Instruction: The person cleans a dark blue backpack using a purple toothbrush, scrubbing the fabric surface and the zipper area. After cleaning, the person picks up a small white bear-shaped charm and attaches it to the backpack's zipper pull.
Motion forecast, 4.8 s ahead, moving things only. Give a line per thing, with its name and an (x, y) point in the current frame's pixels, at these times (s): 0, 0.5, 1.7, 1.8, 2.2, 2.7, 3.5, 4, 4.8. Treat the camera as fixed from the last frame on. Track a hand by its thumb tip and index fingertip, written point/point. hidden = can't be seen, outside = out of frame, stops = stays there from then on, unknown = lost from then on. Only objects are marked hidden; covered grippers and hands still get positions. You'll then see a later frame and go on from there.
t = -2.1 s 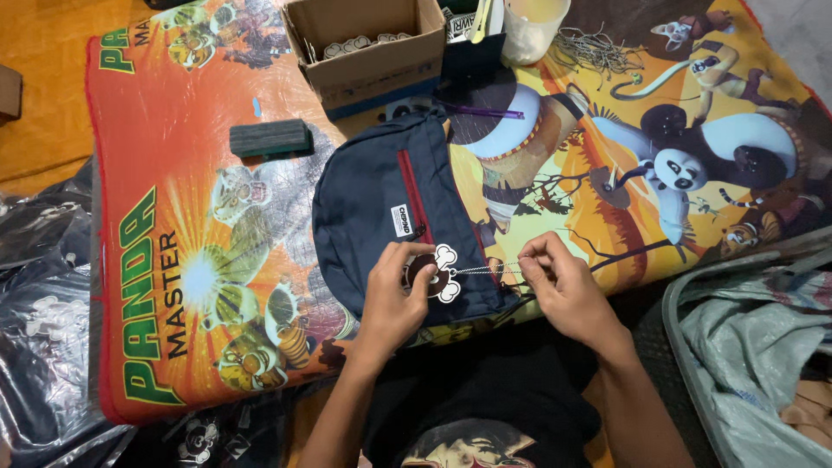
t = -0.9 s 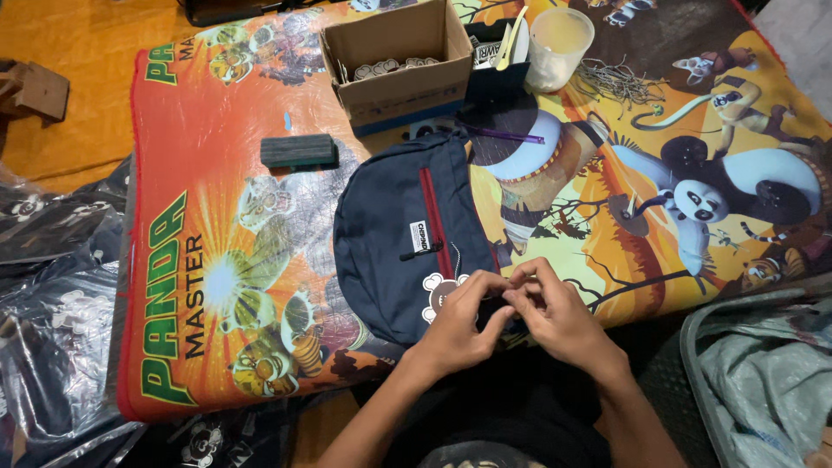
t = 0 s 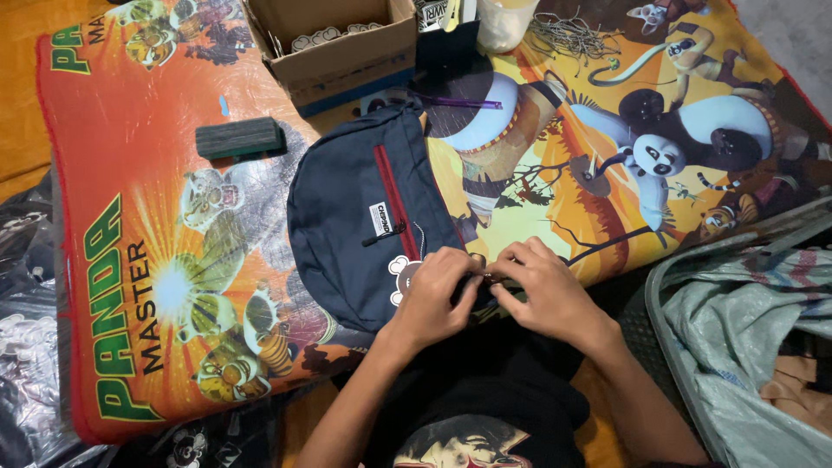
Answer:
bear-shaped charm with ball chain: (407, 278) (406, 276) (405, 277) (406, 277) (406, 278) (408, 280) (401, 280) (424, 278) (416, 274)
left hand: (479, 281)/(480, 277) (473, 278)/(472, 281) (481, 275)/(476, 275) (480, 274)/(475, 274) (481, 276)/(477, 276) (483, 277)/(479, 275) (461, 260)/(474, 263) (410, 267)/(421, 234) (457, 264)/(446, 274)
right hand: (494, 287)/(495, 279) (494, 275)/(492, 277) (486, 277)/(488, 278) (491, 280)/(489, 277) (487, 283)/(488, 280) (498, 286)/(503, 289) (479, 270)/(480, 271) (435, 290)/(455, 264) (454, 287)/(457, 262)

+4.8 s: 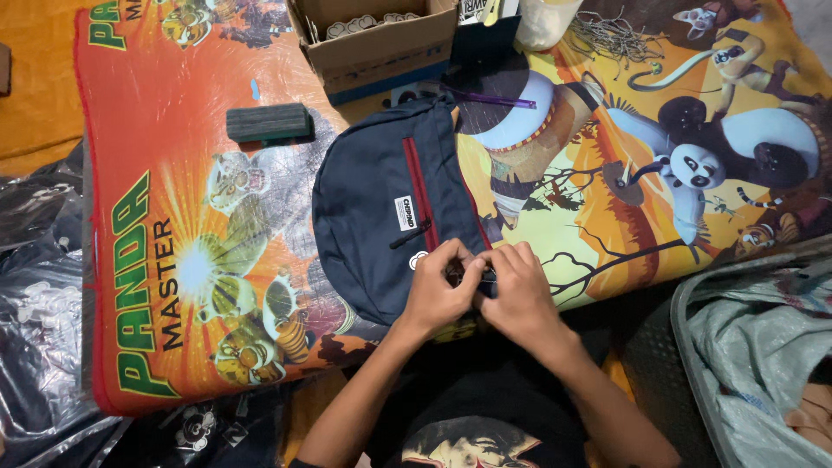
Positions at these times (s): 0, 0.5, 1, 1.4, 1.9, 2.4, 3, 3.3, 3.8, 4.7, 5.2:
left hand: (483, 265)/(470, 274) (478, 262)/(487, 248) (477, 260)/(479, 256) (471, 255)/(472, 259) (478, 264)/(476, 272) (480, 267)/(476, 268) (476, 262)/(479, 264) (469, 256)/(470, 267) (476, 263)/(478, 268) (470, 262)/(472, 264) (476, 259)/(474, 261)
right hand: (476, 288)/(480, 262) (503, 261)/(507, 248) (488, 259)/(486, 253) (475, 265)/(473, 255) (490, 265)/(480, 269) (483, 260)/(484, 259) (484, 264)/(486, 265) (489, 261)/(489, 264) (480, 266)/(483, 277) (476, 263)/(475, 262) (480, 261)/(478, 259)

